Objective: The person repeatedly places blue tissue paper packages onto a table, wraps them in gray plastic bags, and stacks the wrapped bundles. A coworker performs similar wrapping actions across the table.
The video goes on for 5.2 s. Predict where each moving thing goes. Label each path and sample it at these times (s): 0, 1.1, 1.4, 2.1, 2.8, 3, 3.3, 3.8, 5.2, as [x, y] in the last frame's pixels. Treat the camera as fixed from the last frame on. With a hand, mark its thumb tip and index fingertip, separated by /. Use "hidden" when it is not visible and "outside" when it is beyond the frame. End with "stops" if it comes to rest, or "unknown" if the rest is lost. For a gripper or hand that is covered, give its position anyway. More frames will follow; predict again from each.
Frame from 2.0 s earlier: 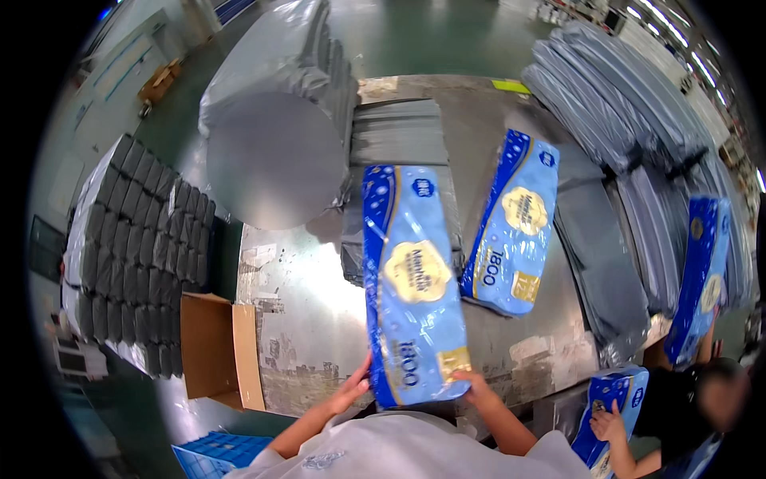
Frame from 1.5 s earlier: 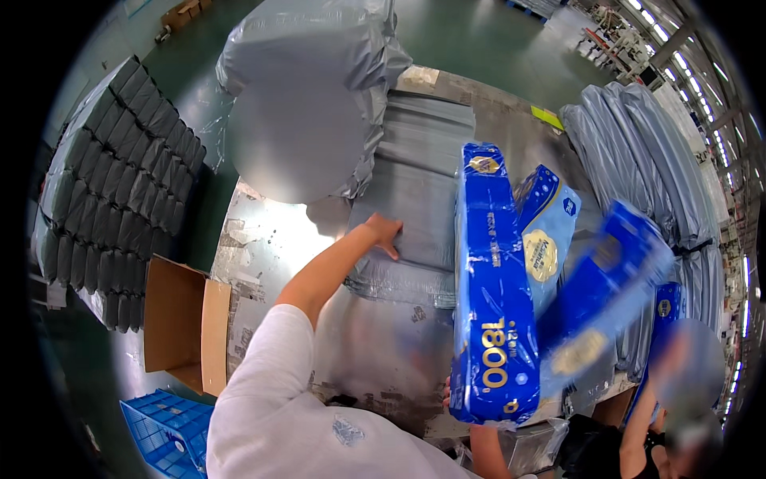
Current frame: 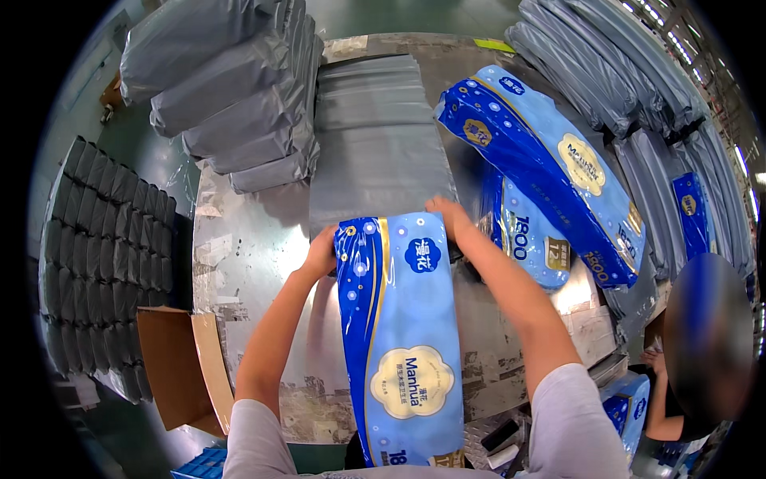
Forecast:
blue tissue package: [401, 353] [401, 353] [400, 411] hidden hidden hidden hidden hidden hidden
gray plastic bag: [377, 174] [380, 281] [388, 274] [382, 251] [393, 252] [381, 261] [380, 236] [379, 215] outside
left hand: [344, 247]/[347, 229] [341, 399]/[338, 395] [346, 407]/[342, 395] [432, 383]/[432, 373] [212, 410]/[207, 407] [274, 369]/[285, 357] [330, 373]/[347, 361] [331, 298]/[335, 295] [198, 245]/[200, 234]
right hand: [433, 215]/[433, 209] [447, 393]/[451, 391] [448, 404]/[447, 391] [444, 374]/[440, 377] [466, 377]/[463, 369] [463, 367]/[440, 361] [461, 365]/[448, 354] [438, 287]/[428, 289] [609, 209]/[630, 216]

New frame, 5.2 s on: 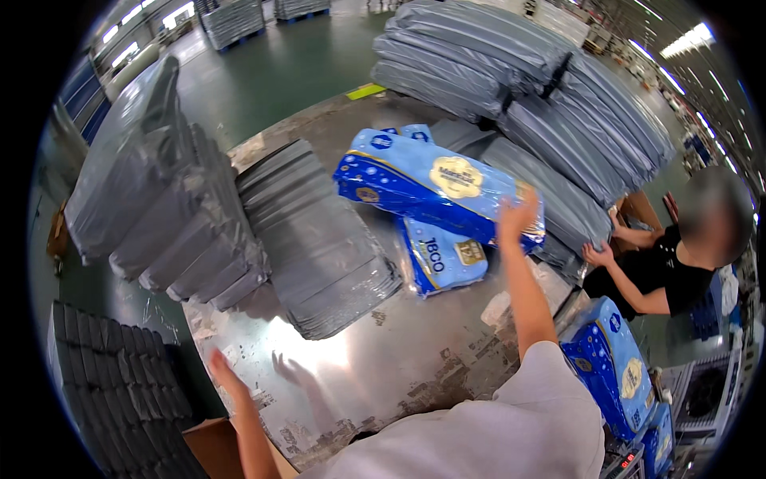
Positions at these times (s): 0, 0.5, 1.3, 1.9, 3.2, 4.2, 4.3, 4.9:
blue tissue package: [440, 186] [418, 242] [380, 367] [380, 367] hidden hidden hidden hidden
gray plastic bag: [326, 257] [326, 257] [310, 247] [305, 241] [354, 313] [357, 304] [343, 313] [338, 288]
left hand: [214, 358]/[211, 350] [374, 292]/[368, 288] [339, 391]/[341, 389] [299, 307]/[291, 306] [357, 428]/[355, 438] outside outside/[275, 477] [337, 393]/[349, 379]
right hand: [491, 199]/[512, 194] [444, 337]/[438, 332] [378, 271]/[376, 266] [377, 267]/[376, 260] [441, 383]/[451, 382] [448, 376]/[445, 378] [456, 368]/[447, 362] [427, 356]/[411, 356]

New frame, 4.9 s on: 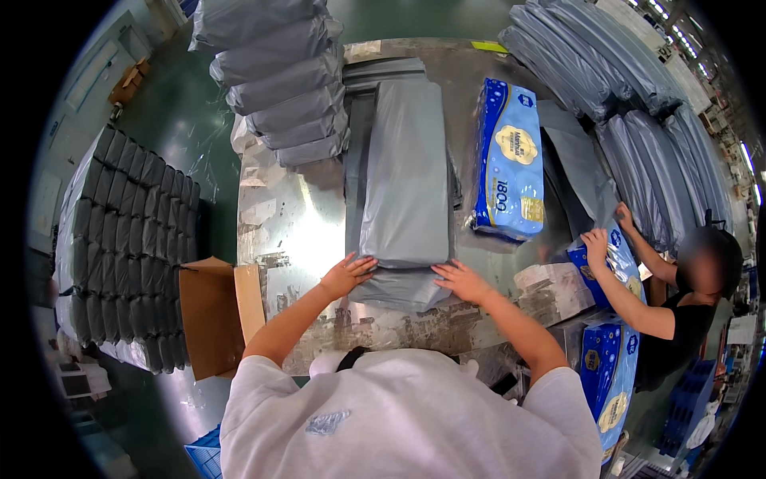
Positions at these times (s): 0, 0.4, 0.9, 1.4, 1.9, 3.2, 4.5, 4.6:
blue tissue package: [510, 158] [510, 158] [510, 158] [510, 158] [510, 158] [495, 134] [397, 291] [397, 291]
gray plastic bag: [407, 186] [404, 172] [403, 150] outside outside outside stops
gray plastic bag: hidden [399, 277] [399, 277] [399, 277] [399, 277] [404, 172] [407, 159] [401, 157]
left hand: [354, 282]/[373, 275] [358, 242]/[363, 247] [365, 197]/[364, 190] [198, 127]/[178, 59] [188, 10]/[193, 20] [417, 204]/[416, 182] [361, 209]/[361, 194] [362, 207]/[362, 191]
right hand: [454, 287]/[440, 280] [449, 246]/[445, 248] [455, 214]/[444, 209] outside outside [505, 191]/[507, 193] [439, 196]/[437, 190] [440, 194]/[438, 188]

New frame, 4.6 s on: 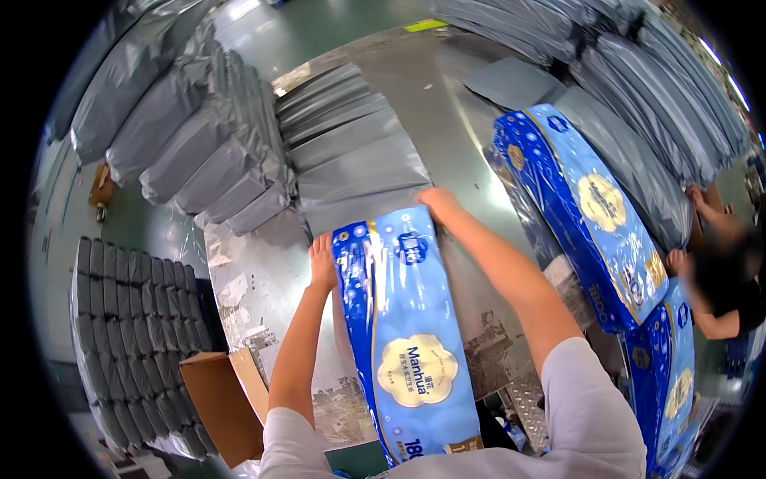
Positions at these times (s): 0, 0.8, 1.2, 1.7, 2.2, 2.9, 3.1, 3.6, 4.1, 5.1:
gray plastic bag: [361, 182] [359, 192] [393, 272] [385, 243] [385, 241] [385, 245] [382, 243] [386, 242] [379, 234] [366, 185]
left hand: [338, 253]/[333, 236] [343, 295]/[341, 296] [374, 403]/[370, 396] [368, 401]/[361, 413] [470, 356]/[468, 349] [457, 359]/[454, 354] [431, 372]/[428, 368] [267, 438]/[263, 438] [366, 358]/[390, 346] [341, 268]/[350, 267]
right hand: [425, 208]/[421, 202] [449, 269]/[453, 269] [472, 389]/[477, 382] [483, 364]/[491, 366] [475, 351]/[471, 357] [464, 356]/[456, 356] [461, 355]/[452, 356] [477, 353]/[475, 353] [467, 333]/[439, 340] [437, 241]/[432, 238]

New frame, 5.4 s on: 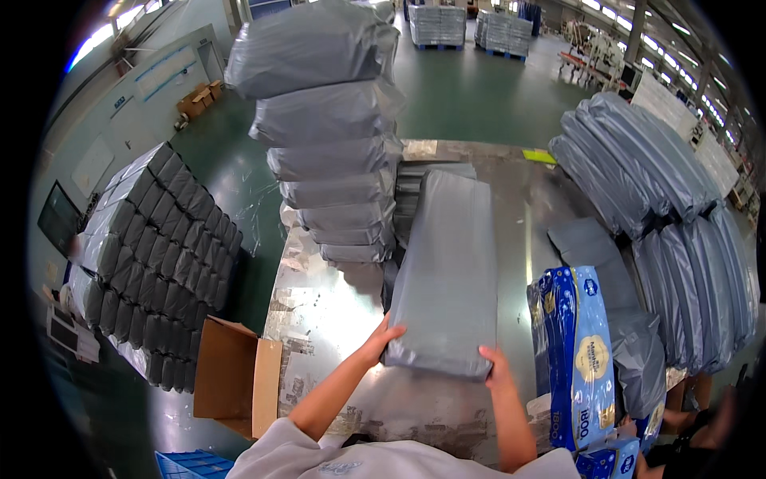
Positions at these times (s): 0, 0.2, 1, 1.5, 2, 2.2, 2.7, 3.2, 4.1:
blue tissue package: [577, 357] [577, 357] [579, 353] [580, 350] [514, 366] [516, 362] [519, 367] [516, 314] [494, 346]
gray plastic bag: [445, 275] [463, 247] outside hidden hidden hidden hidden hidden hidden
gray plastic bag: hidden hidden hidden [450, 271] [450, 271] [450, 271] [447, 258] [432, 273] [437, 257]
left hand: [405, 327]/[403, 308] [370, 397]/[373, 323] [253, 4]/[259, 23] [308, 284]/[303, 263] [469, 365]/[469, 355] [478, 358]/[488, 366] [433, 251]/[439, 229] [420, 311]/[422, 309] [422, 255]/[425, 243]
right hand: [482, 351]/[479, 336] [496, 396]/[499, 355] outside [563, 307]/[583, 301] [537, 392]/[536, 387] [545, 384]/[527, 378] [547, 394]/[534, 386] [551, 353]/[534, 344] [522, 377]/[514, 373]

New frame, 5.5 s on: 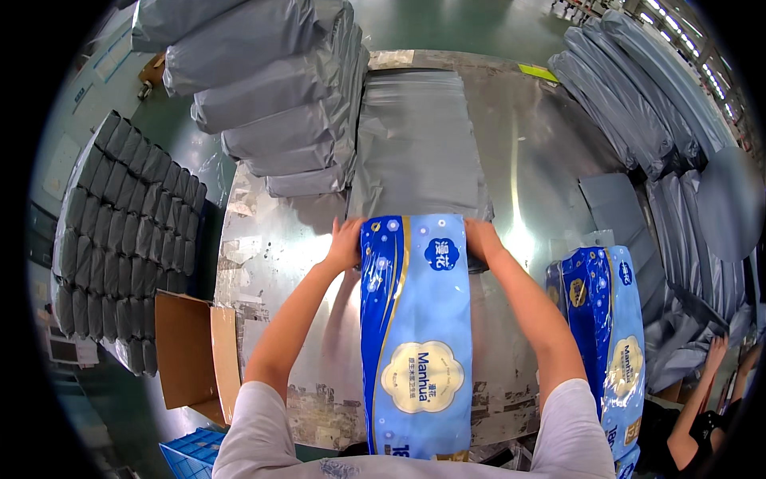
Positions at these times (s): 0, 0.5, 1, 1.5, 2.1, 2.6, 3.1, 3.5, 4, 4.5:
blue tissue package: [416, 345] [416, 345] [416, 345] [416, 345] [416, 345] [412, 420] hidden hidden hidden hidden
blue tissue package: [604, 347] [604, 347] [604, 347] [604, 347] [604, 347] [604, 347] [604, 347] [604, 347] [556, 343] [542, 281]
gray plastic bag: [416, 162] [428, 147] [432, 149] [437, 162] [419, 179] [421, 278] [415, 280] [411, 283] [416, 271] [414, 266]
left hand: [364, 246]/[366, 226] [372, 228]/[377, 207] [372, 220]/[372, 211] [355, 218]/[359, 210] [354, 285]/[351, 286] [375, 398]/[369, 396] [413, 408]/[412, 398] [449, 402]/[451, 393] [444, 403]/[446, 392] [449, 399]/[446, 394]
right hand: [463, 232]/[464, 227] [470, 210]/[472, 211] [456, 224]/[452, 217] [475, 226]/[478, 223] [465, 290]/[465, 294] [454, 411]/[456, 408] [454, 402]/[456, 405] [583, 364]/[595, 351] [528, 390]/[571, 379] [528, 328]/[559, 286]

